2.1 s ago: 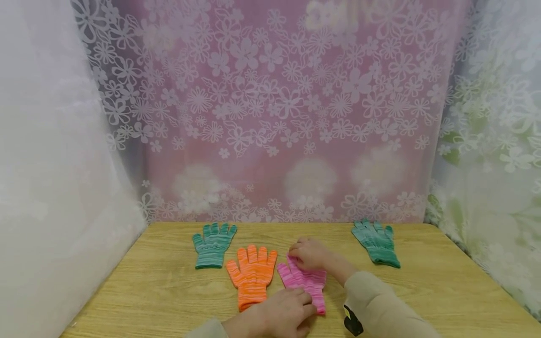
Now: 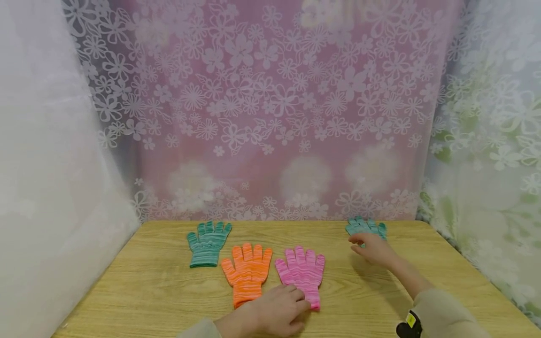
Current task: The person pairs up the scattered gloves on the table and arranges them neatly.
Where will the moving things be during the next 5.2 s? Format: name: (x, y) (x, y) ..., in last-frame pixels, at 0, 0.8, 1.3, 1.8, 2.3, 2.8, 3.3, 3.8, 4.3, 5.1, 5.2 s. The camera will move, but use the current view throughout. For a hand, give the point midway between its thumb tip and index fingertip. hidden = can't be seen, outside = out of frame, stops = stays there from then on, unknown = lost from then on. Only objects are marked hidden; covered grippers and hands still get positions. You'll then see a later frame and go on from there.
green striped knit glove: (366, 232) (369, 238) (371, 241) (371, 241) (369, 241) (368, 241) (370, 244) (377, 241) (374, 246) (362, 268) (362, 269)
green striped knit glove: (207, 244) (207, 244) (207, 244) (207, 244) (210, 238) (211, 240) (208, 241) (207, 238) (216, 218) (269, 212) (276, 216)
left hand: (312, 316) (314, 317) (301, 290) (260, 258) (225, 252) (216, 257) (215, 260) (211, 246) (219, 211) (274, 206) (280, 210)
right hand: (355, 245) (380, 255) (381, 257) (379, 255) (380, 253) (382, 245) (387, 239) (394, 234) (391, 242) (372, 288) (371, 290)

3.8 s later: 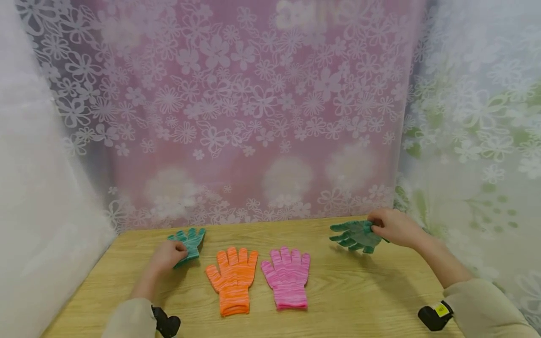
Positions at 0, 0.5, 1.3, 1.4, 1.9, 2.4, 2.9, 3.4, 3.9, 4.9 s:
green striped knit glove: (358, 236) (356, 240) (345, 263) (345, 264) (347, 271) (349, 273) (349, 275) (358, 295) (358, 295) hidden
green striped knit glove: (189, 245) (198, 224) (253, 214) (260, 218) (284, 227) (303, 229) (339, 228) (363, 265) (353, 265) (351, 268)
left hand: (194, 253) (201, 216) (257, 207) (264, 211) (287, 220) (309, 223) (338, 229) (358, 257) (361, 279) (360, 291)
right hand: (374, 228) (371, 236) (356, 281) (354, 283) (355, 291) (371, 301) (371, 302) (373, 302) (374, 302) (369, 290)

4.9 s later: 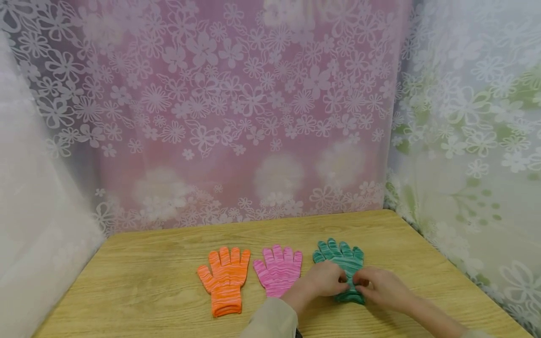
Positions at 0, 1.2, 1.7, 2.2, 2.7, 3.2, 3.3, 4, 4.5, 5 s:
left hand: (351, 287) (347, 298) stops
right hand: (359, 286) (360, 293) (364, 257) (361, 252) (360, 249) (362, 252) (360, 253) (358, 287) (360, 291) (364, 300)

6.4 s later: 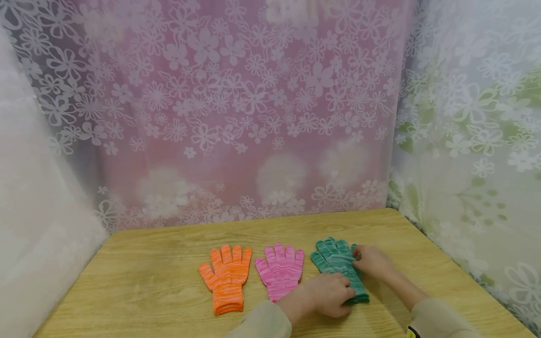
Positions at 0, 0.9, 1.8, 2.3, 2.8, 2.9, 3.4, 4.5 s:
right hand: (358, 261) (362, 255) (363, 252) (353, 245) (348, 244) (349, 244) stops

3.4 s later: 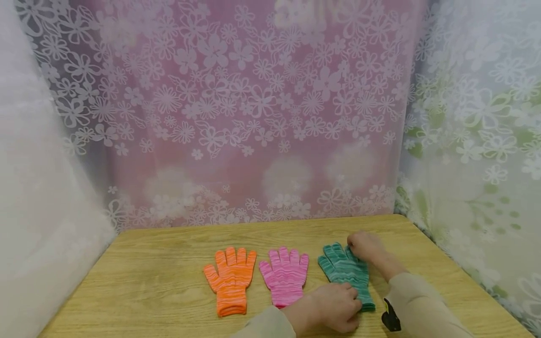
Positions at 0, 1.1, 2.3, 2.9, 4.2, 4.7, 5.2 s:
right hand: (355, 246) (355, 245) (348, 256) (353, 254) (345, 261) stops

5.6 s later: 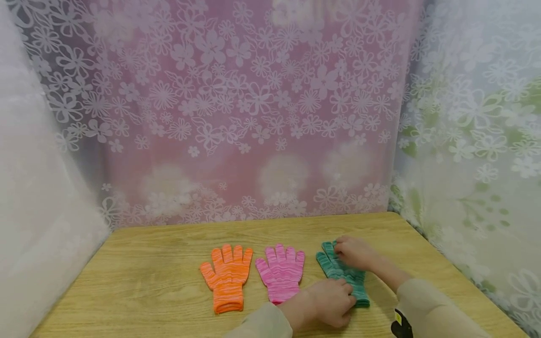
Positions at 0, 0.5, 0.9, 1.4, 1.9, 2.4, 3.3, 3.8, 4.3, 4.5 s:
left hand: (352, 310) (354, 310) (354, 310) (353, 309) (355, 302) (335, 275) (328, 266) stops
right hand: (344, 254) (364, 260) (366, 265) (367, 262) (361, 273) (361, 292) stops

